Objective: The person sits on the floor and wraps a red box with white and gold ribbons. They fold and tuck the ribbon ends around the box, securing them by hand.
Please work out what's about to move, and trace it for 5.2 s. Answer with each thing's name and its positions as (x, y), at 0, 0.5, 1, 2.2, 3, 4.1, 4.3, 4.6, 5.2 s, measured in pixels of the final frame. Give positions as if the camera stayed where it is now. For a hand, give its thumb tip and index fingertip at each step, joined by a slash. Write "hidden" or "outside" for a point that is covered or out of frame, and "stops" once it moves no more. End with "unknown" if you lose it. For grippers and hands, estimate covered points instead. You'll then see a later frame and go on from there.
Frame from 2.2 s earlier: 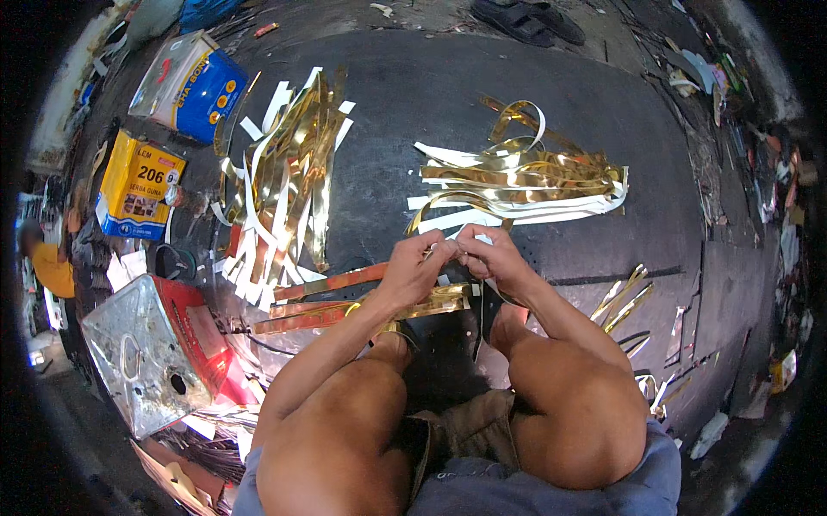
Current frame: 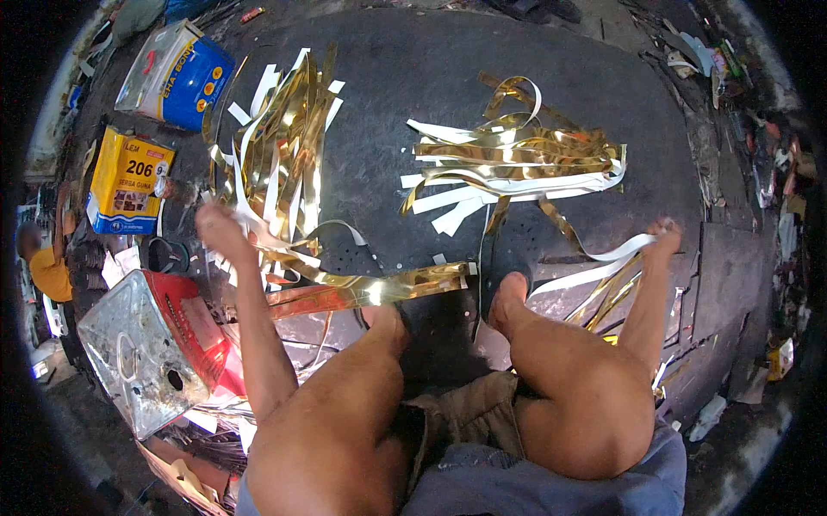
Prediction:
bundle of flat gold strips: (375, 290) (398, 276) (364, 286) stops
left hand: (233, 206)/(236, 202) (422, 263)/(412, 260) (432, 249)/(429, 245) (363, 173)/(366, 179) (435, 249)/(413, 242) (282, 188)/(293, 189) (185, 213)/(191, 205) (354, 199)/(337, 195) (468, 239)/(448, 248)
right hand: (652, 209)/(647, 207) (467, 246)/(468, 242) (502, 187)/(483, 202) (550, 171)/(537, 173) (445, 249)/(446, 242) (586, 174)/(570, 173) (667, 202)/(662, 197) (483, 251)/(488, 234) (477, 227)/(485, 233)

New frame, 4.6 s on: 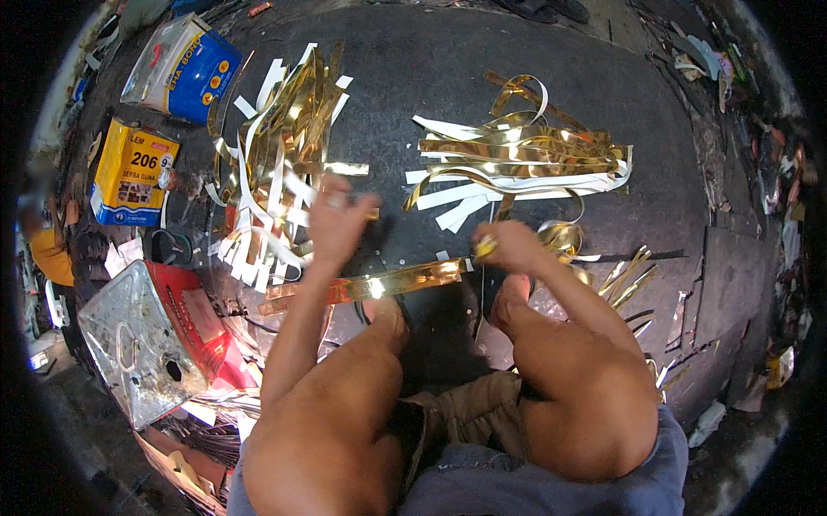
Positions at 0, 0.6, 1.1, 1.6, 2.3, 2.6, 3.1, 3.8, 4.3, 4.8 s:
bundle of flat gold strips: (368, 285) (368, 285) (368, 285) (368, 285) (368, 285) (368, 285) (359, 286) (433, 252) (404, 254) (404, 254)
left hand: (355, 200)/(338, 196) (469, 240)/(449, 250) (468, 234)/(452, 247) (335, 177)/(339, 194) (325, 128)/(338, 143) (198, 108)/(180, 26) (424, 280)/(432, 250) (468, 238)/(449, 221) (410, 197)/(418, 209) (306, 191)/(296, 191)
right hand: (485, 253)/(490, 236) (478, 228)/(487, 234) (467, 222)/(464, 230) (555, 186)/(541, 180) (571, 165)/(579, 103) outside (572, 167)/(598, 166) (478, 209)/(480, 215) (503, 198)/(483, 197) (628, 203)/(622, 210)

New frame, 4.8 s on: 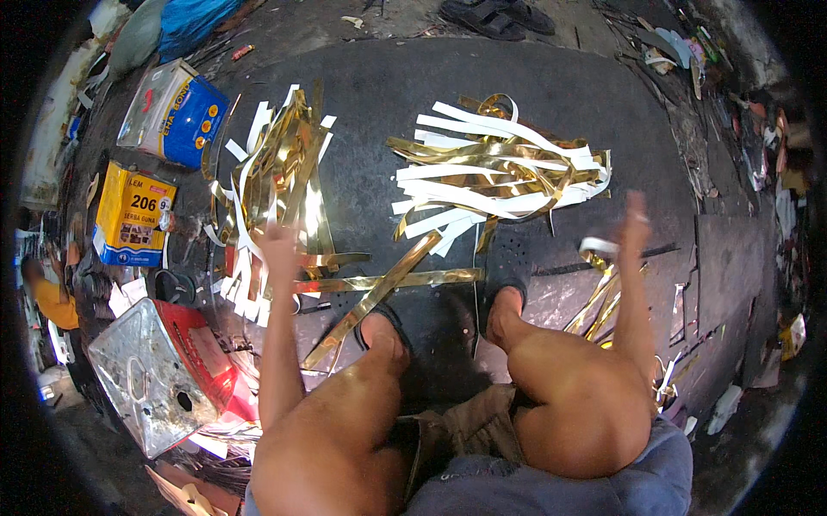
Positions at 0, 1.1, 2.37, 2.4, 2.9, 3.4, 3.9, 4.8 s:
bundle of flat gold strips: (385, 283) (385, 283) (422, 265) (421, 264) (443, 264) (456, 240) (322, 304) hidden
left hand: (309, 224)/(299, 224) (374, 234)/(380, 240) (409, 277)/(398, 264) (410, 277)/(398, 265) (413, 275)/(404, 269) (450, 237)/(451, 257) (466, 249)/(461, 269) (304, 224)/(308, 231)
right hand: (617, 215)/(613, 223) (500, 214)/(486, 220) (482, 237)/(480, 255) (481, 237)/(480, 253) (469, 243)/(469, 249) (462, 229)/(460, 238) (465, 245)/(465, 254) (629, 199)/(624, 193)

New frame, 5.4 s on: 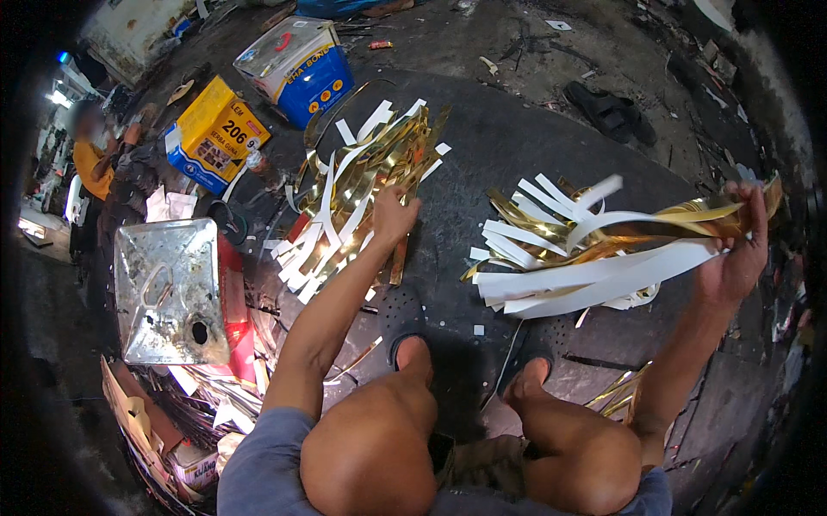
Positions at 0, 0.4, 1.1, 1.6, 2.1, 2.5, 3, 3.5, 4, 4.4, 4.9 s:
bundle of flat gold strips: hidden hidden (435, 295) (455, 300) (465, 287) stops
left hand: (418, 196)/(403, 193) (421, 225)/(396, 207) (398, 328)/(409, 316) (397, 308)/(399, 288) (523, 306)/(508, 314) (500, 315)/(496, 317) (398, 250)/(408, 248) (414, 241)/(407, 226) (469, 290)/(470, 282) (519, 296)/(500, 303) (521, 303)/(509, 309)
right hand: (746, 202)/(736, 188) (635, 308)/(653, 312) (538, 262)/(506, 259) (536, 284)/(526, 286) (518, 305)/(516, 303) (503, 312)/(500, 310) (588, 305)/(578, 301) (657, 324)/(660, 325) (488, 291)/(487, 287) (516, 286)/(513, 293) (535, 288)/(526, 300)

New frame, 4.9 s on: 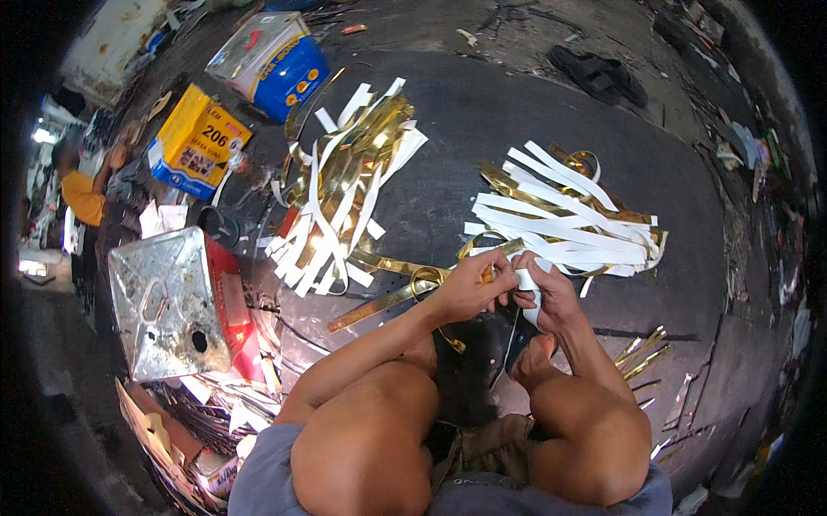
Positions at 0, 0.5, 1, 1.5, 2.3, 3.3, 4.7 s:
left hand: (517, 276)/(506, 283) (510, 266)/(500, 274) (502, 279)/(498, 287) (284, 234)/(291, 228) (488, 282)/(476, 284) (454, 219)/(445, 233) (379, 162)/(324, 135)
right hand: (530, 259)/(522, 272) (517, 256)/(508, 269) (525, 268)/(515, 275) (681, 313)/(678, 304) (492, 275)/(505, 270) (523, 257)/(515, 250) (636, 245)/(642, 243)

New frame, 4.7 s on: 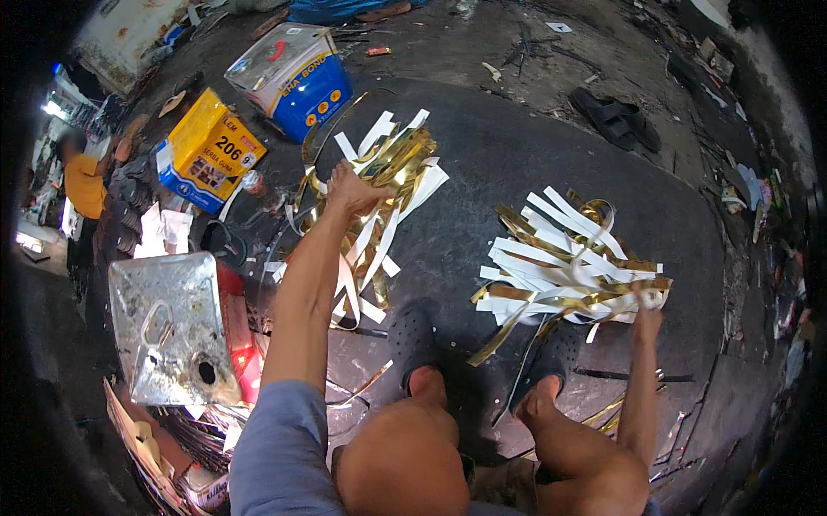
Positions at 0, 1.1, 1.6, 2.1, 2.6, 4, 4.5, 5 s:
pile of gold and white ribbons: (368, 206) (557, 266) (549, 281) (496, 332) (523, 303) stops
pile of white and gold ribbons: (569, 264) (569, 264) (590, 293) (541, 348) (553, 328) stops
left hand: (397, 196)/(342, 161) (573, 285)/(592, 235) (575, 231)/(572, 203) (495, 312)/(490, 301) (351, 156)/(342, 151) (689, 322)/(681, 324) (599, 259)/(593, 247) (347, 95)/(338, 97)
right hand: (642, 291)/(647, 289) (683, 290)/(680, 291) (622, 247)/(629, 246) (564, 318)/(575, 311) (613, 280)/(626, 263) (692, 342)/(679, 327) (572, 495)/(563, 499) (618, 430)/(619, 434)

